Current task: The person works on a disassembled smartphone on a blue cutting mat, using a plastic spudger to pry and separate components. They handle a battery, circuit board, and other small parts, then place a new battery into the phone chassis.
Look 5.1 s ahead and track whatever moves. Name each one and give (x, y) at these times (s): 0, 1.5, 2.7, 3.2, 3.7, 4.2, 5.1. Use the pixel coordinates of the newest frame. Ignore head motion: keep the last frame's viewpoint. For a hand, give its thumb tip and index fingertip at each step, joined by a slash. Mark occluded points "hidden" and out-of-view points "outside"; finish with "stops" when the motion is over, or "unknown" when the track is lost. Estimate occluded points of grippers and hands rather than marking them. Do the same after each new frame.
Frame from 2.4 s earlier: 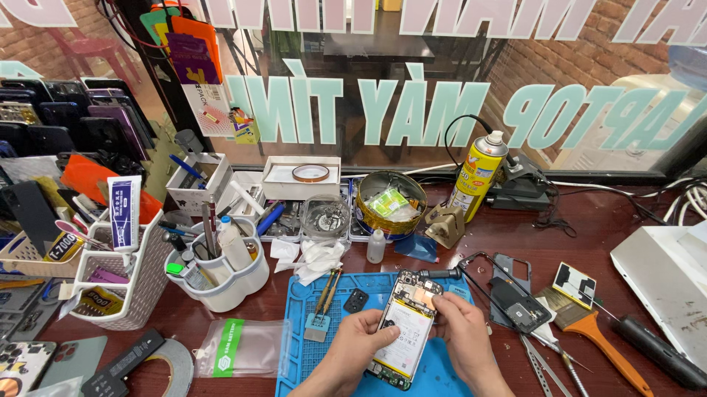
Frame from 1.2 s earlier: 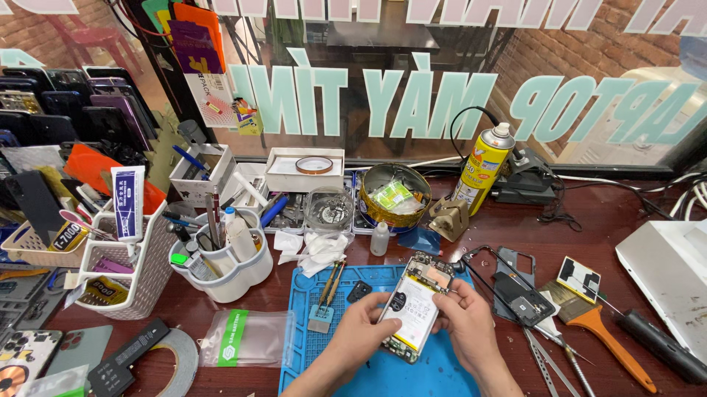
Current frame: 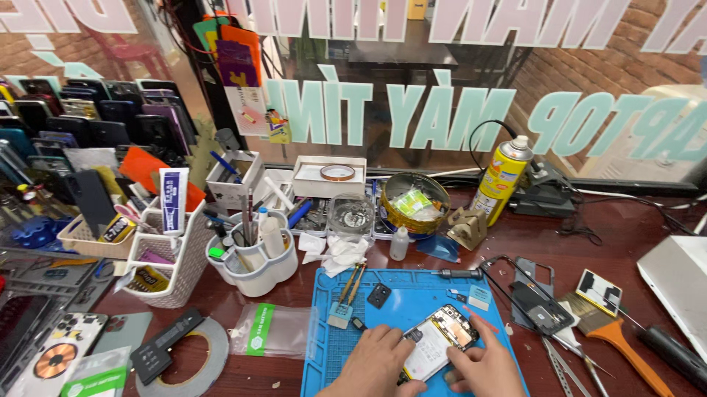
opened smartphone with white battery: (433, 345) (412, 347) stops
rolled white sticker sheet: (272, 239) (284, 232) (405, 319) (407, 317) stops
left hand: (419, 392)/(409, 348) (296, 242)/(271, 237) (417, 301)/(410, 287) (409, 303)/(411, 288) (414, 309)/(414, 293) stops
right hand: (448, 350)/(469, 317) (414, 323)/(409, 314) (420, 320)/(426, 298) (425, 312)/(425, 298) (426, 316)/(424, 303) (426, 317)/(426, 306) (430, 310)/(428, 306)

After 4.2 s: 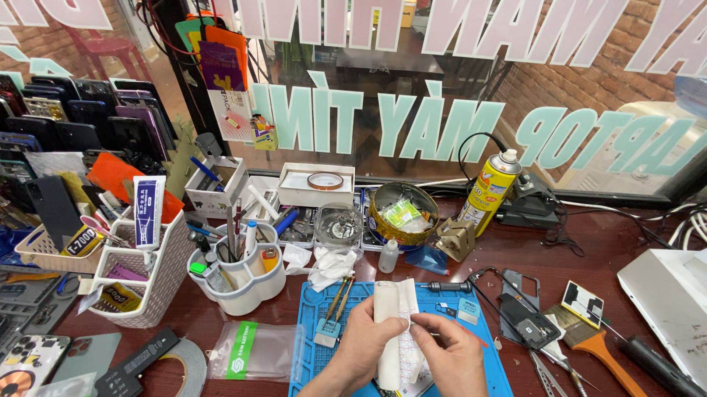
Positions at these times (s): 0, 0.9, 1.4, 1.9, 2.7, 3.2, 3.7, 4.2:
opened smartphone with white battery: (413, 387) (413, 387) (413, 387) (413, 387) (413, 387) (413, 387) (419, 370) (407, 374)
rolled white sticker sheet: (398, 334) (399, 333) (328, 276) (255, 234) (259, 236) (260, 253) stops
left hand: (402, 324)/(405, 306) (405, 324)/(408, 306) (325, 266)/(330, 249) (265, 235)/(249, 224) (269, 250)/(237, 210) (385, 334)/(379, 305) (400, 373)/(398, 354) (317, 303)/(316, 298)
right hand: (414, 330)/(415, 318) (419, 323)/(417, 318) (453, 323)/(448, 316) (442, 329)/(439, 323) (434, 353)/(437, 345) (431, 360)/(431, 350) (429, 376)/(426, 355) (401, 346)/(403, 338)

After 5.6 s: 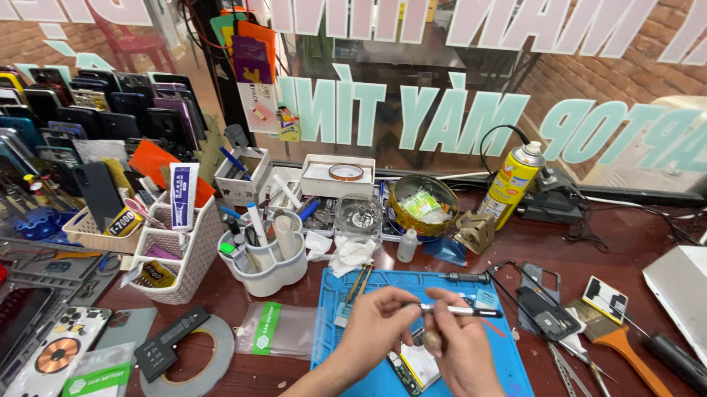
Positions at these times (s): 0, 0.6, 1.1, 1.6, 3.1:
opened smartphone with white battery: (415, 366) (415, 366) (439, 350) stops
black and white marker pen: (461, 311) (516, 319) (492, 351) (489, 358) (493, 357)
left hand: (417, 309)/(421, 306) (419, 321)/(422, 316) (432, 343)/(434, 330) (432, 349)/(432, 337) (432, 348)/(433, 338)
right hand: (444, 309)/(432, 300) (493, 317)/(486, 318) (463, 346)/(461, 343) stops

